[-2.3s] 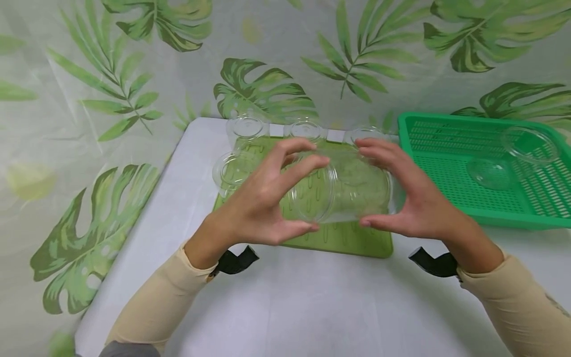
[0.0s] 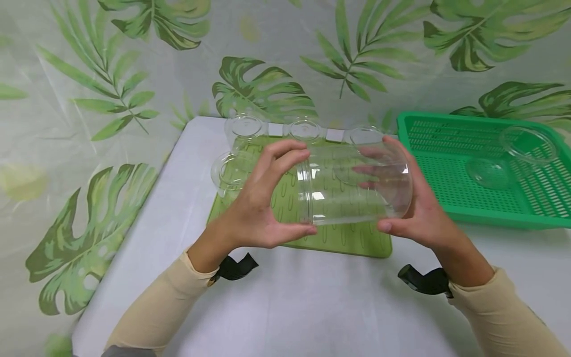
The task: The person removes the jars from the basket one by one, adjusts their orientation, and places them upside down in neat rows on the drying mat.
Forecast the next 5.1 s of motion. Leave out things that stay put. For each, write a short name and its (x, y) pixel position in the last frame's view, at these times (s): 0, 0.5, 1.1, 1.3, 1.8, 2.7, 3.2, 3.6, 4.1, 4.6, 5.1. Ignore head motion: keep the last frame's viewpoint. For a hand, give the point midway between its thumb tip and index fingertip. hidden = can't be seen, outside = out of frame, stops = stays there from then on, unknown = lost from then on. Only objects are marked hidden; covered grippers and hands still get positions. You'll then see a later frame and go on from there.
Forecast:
clear plastic jar: (354, 183) (355, 181) (362, 180) (364, 180) (363, 180) (357, 182) (348, 181) (340, 181) (330, 185) (319, 187) (317, 189)
left hand: (317, 193) (309, 194) (248, 180) (229, 177) (204, 190) (224, 216) (226, 218) stops
right hand: (379, 178) (391, 172) (405, 169) (403, 170) (393, 173) (376, 178) (368, 179) (356, 178) (338, 179) (325, 182) (321, 183)

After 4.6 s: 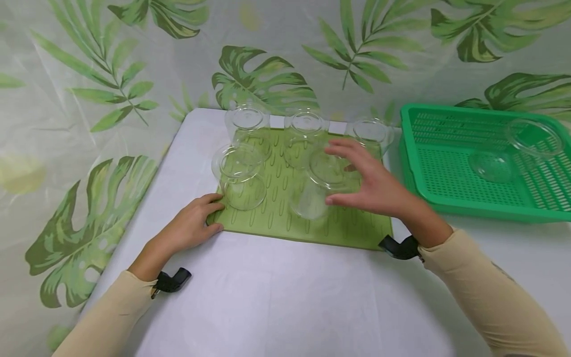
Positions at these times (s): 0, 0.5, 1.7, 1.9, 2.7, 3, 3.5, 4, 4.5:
clear plastic jar: (322, 181) (319, 183) (303, 181) (301, 181) stops
right hand: (328, 176) (324, 177) (307, 174) (304, 173) (298, 172) (298, 172) (299, 172) (316, 159) (354, 140)

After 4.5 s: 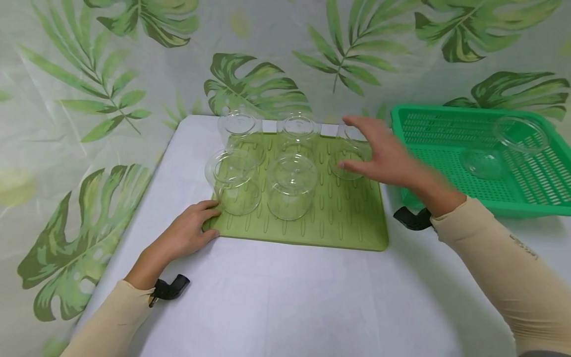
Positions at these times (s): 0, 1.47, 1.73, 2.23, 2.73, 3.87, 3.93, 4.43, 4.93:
clear plastic jar: (503, 149) (503, 149) (503, 149) (503, 148) (503, 148) (501, 141) (502, 140) (522, 107) (518, 88)
right hand: (344, 142) (550, 118) (543, 134) unknown

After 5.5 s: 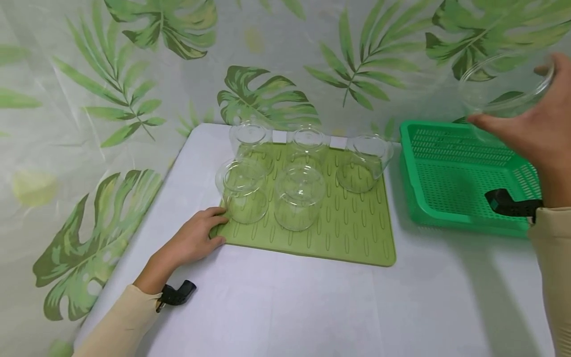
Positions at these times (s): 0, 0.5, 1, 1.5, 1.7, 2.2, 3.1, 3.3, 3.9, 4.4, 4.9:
clear plastic jar: (503, 97) (500, 95) (494, 92) (473, 96) (453, 101) (395, 135) (376, 155) (376, 155) (373, 152) (375, 150) (365, 156)
right hand: (508, 87) (504, 85) (502, 86) (477, 94) (460, 102) (406, 137) (383, 154) (382, 153) (380, 149) (381, 149) (369, 153)

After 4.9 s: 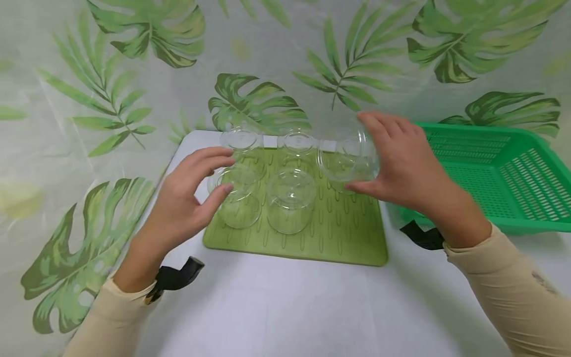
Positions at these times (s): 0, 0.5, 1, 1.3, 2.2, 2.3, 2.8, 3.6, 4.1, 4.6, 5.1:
clear plastic jar: (352, 157) (336, 162) (328, 164) (330, 165) (325, 173) (324, 174) (323, 175) (320, 176) (322, 176) (320, 174) (317, 173)
left hand: (236, 175) (308, 162) (320, 165) (323, 165) (319, 174) (317, 174) (313, 175) (298, 179) (288, 175) (285, 173) (281, 171)
right hand: (356, 154) (340, 165) (328, 167) (328, 168) (332, 180) (332, 181) (334, 181) (336, 182) (347, 177) (350, 174) (347, 171)

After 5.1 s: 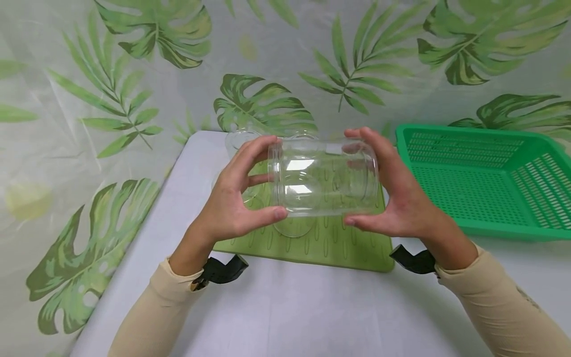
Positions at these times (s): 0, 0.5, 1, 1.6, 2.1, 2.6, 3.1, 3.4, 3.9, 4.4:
clear plastic jar: (324, 178) (324, 177) (330, 183) (351, 177) (360, 175) (372, 173) (379, 177) (381, 178) (380, 178) (385, 181)
left hand: (287, 175) (284, 173) (289, 187) (256, 189) (215, 205) (220, 220) (224, 229) (226, 231) (229, 236) (230, 236)
right hand: (355, 176) (358, 174) (370, 175) (391, 172) (400, 171) (413, 171) (415, 176) (417, 176) (405, 179) (402, 182)

